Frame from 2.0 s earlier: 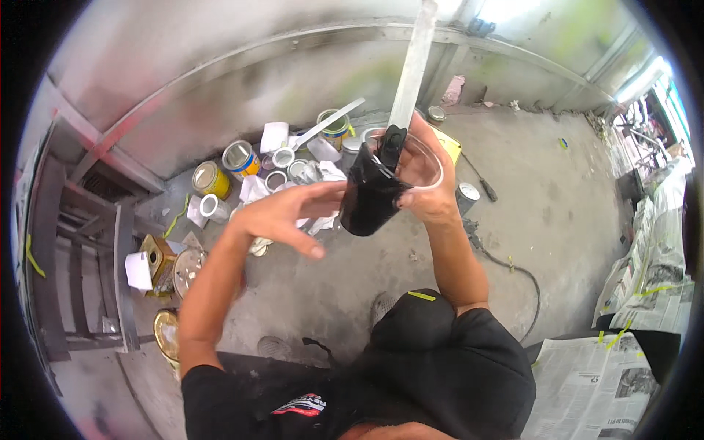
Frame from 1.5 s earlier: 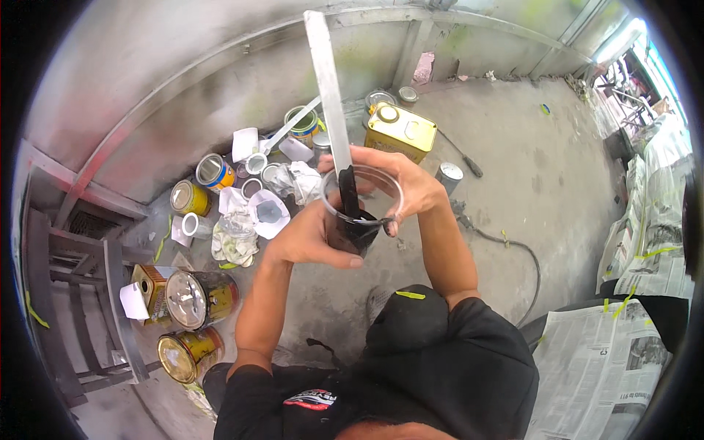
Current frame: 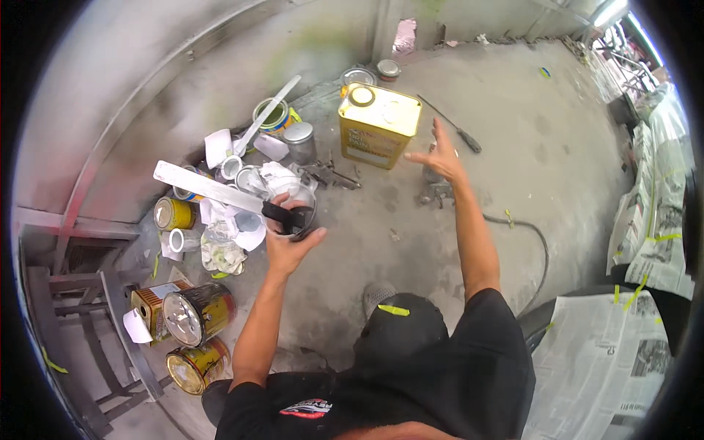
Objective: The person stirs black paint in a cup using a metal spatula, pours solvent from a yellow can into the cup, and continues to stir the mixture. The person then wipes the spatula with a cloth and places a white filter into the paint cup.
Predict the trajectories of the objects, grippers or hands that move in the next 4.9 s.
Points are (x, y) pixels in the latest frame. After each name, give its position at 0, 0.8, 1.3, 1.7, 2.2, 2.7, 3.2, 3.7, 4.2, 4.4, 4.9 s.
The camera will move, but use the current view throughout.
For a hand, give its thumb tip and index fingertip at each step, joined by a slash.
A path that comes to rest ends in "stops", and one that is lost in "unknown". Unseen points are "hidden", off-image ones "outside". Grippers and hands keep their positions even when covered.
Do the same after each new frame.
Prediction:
clear plastic cup of black paint: (293, 214) (303, 219) (335, 215) (336, 217) (338, 214) (337, 215) (326, 207) (319, 217) (331, 230) (340, 236) (320, 232)
long metal spatula: (225, 195) (249, 195) (323, 200) (327, 189) (332, 175) (330, 188) (307, 157) (282, 179) (306, 189) (326, 183) (342, 220)
yellow rectangular solvent can with cap: (377, 125) (363, 136) (372, 183) (393, 193) (397, 190) (400, 191) (380, 178) (377, 129) (369, 123) stops
left hand: (323, 231)/(288, 195) (322, 227)/(288, 201) (342, 233)/(310, 199) (344, 231)/(316, 197) (349, 232)/(320, 197) (349, 231)/(319, 196) (346, 223)/(310, 189) (337, 227)/(306, 205) (344, 243)/(317, 219) (348, 251)/(323, 221) (338, 241)/(303, 216)
right hand: (401, 147)/(429, 112) (367, 159)/(402, 96) (405, 210)/(380, 130) (402, 222)/(355, 171) (406, 226)/(349, 184) (404, 228)/(353, 177) (403, 215)/(409, 126) (367, 134)/(410, 100) (376, 136)/(422, 112) (345, 188)/(356, 154) (320, 229)/(324, 220)

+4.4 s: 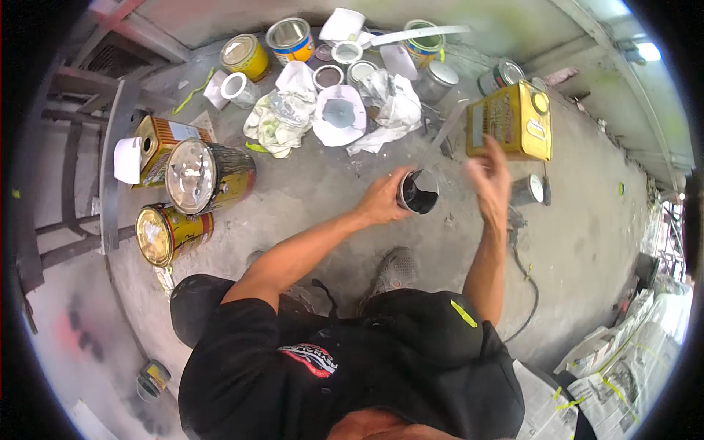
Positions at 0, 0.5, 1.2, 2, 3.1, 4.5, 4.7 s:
clear plastic cup of black paint: (418, 191) (407, 175) (394, 192) (399, 202) (410, 207) (400, 192) (400, 191)
long metal spatula: (442, 137) (462, 190) (431, 197) (444, 219) (438, 208) (429, 203) (439, 191)
left hand: (415, 209)/(412, 167) (415, 194)/(404, 150) (400, 205)/(387, 169) (392, 210)/(389, 180) (400, 212)/(400, 186) (398, 203)/(395, 174) (397, 203)/(395, 173)
right hand: (467, 160)/(491, 139) (440, 182)/(443, 175) (413, 194)/(412, 187) (431, 212)/(430, 206) (415, 201)/(430, 205) (415, 193)/(415, 189) (419, 183)/(422, 181)

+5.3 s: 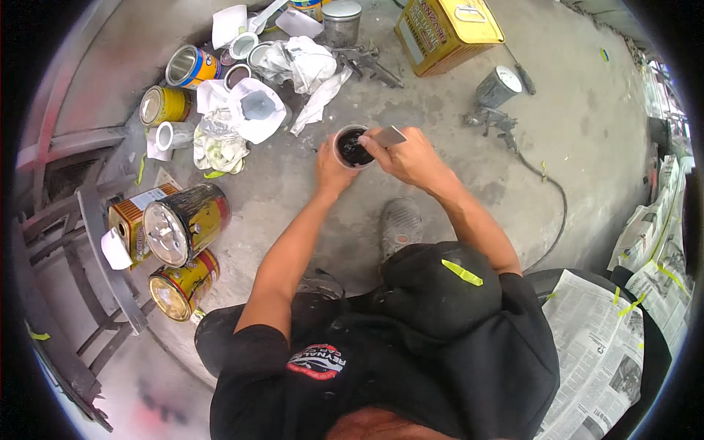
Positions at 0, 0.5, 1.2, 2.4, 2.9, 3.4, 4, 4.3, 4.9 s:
clear plastic cup of black paint: (353, 147) (351, 148) (352, 147) (370, 142) (370, 140) (374, 138) (375, 137) stops
long metal spatula: (382, 139) (383, 136) (378, 156) (384, 126) (384, 119) (384, 149) (377, 122) stops
left hand: (364, 157)/(347, 129) (365, 157)/(346, 131) (366, 157)/(348, 132) (373, 155)/(351, 127) (373, 151)/(350, 126) (375, 150)/(352, 125) stops
right hand: (362, 141)/(366, 138) (362, 135)/(369, 136) (364, 154)/(358, 145) (356, 140)/(374, 123) (359, 129)/(371, 118) (362, 148)/(361, 137) (357, 129)/(360, 120) (342, 131)/(351, 118) (346, 135)/(356, 121)

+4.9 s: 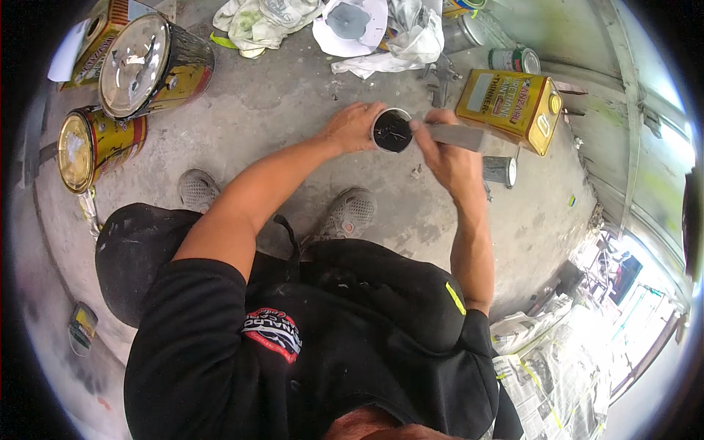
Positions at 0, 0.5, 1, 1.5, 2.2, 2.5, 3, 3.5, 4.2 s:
clear plastic cup of black paint: (393, 130) (391, 130) (390, 130) (390, 130) (388, 133) (389, 131) (380, 136) (374, 133) (374, 132)
long metal spatula: (442, 133) (431, 139) (424, 142) (425, 136) (441, 131) (463, 130) (451, 145) (421, 152) (426, 150)
right hand: (413, 122)/(429, 120) (411, 129)/(420, 124) (407, 128)/(413, 124) (405, 126)/(412, 123) (408, 122)/(429, 124) (425, 115)/(444, 125) (421, 127)/(434, 141) (410, 138)/(415, 136) (415, 140)/(418, 135)

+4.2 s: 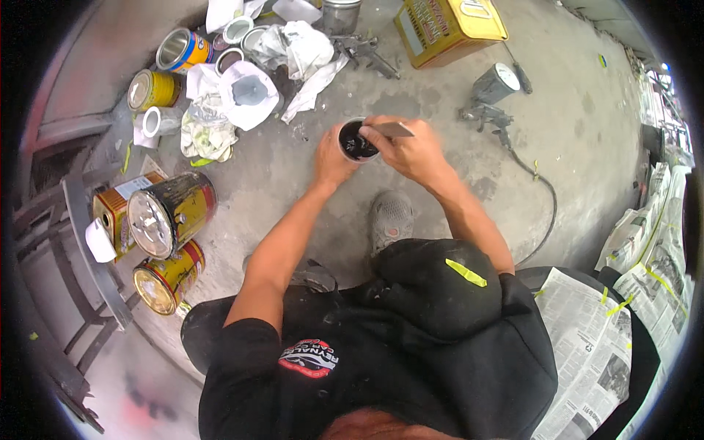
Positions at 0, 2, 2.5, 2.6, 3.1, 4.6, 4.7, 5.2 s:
clear plastic cup of black paint: (357, 140) (329, 129) (324, 126) (324, 128) (331, 129) (323, 127) (329, 127) (331, 127)
long metal spatula: (387, 130) (346, 110) (336, 110) (339, 107) (348, 103) (346, 103) (352, 100) (352, 110)
left hand: (370, 149)/(352, 122) (351, 130)/(335, 112) (347, 134)/(332, 114) (347, 135)/(333, 114) (356, 135)/(338, 110) (350, 133)/(328, 105) (353, 134)/(333, 107) (354, 132)/(336, 109)
right hand: (369, 130)/(370, 123) (351, 132)/(360, 124) (344, 132)/(352, 125) (347, 129)/(356, 122) (351, 126)/(360, 116) (349, 129)/(357, 123) (355, 123)/(364, 119) (356, 125)/(365, 122)

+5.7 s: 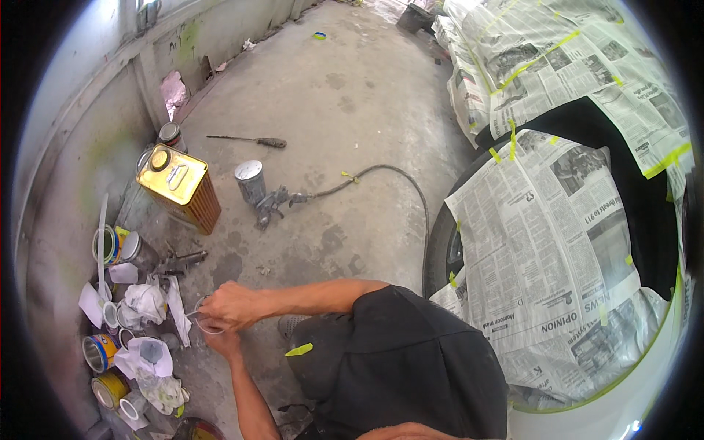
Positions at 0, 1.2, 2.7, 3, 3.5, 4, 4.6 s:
clear plastic cup of black paint: (211, 322) (215, 323) (223, 302) (225, 304) (226, 302) (222, 298) (229, 294)
long metal spatula: (192, 315) (197, 312) (222, 290) (224, 290) (223, 284) (226, 294) (222, 288)
right hand: (212, 320)/(213, 311) (212, 316)/(208, 308) (214, 304)/(214, 301) (213, 302)/(209, 299) (211, 296)/(212, 292) (213, 303)/(209, 300) (212, 299)/(207, 295)

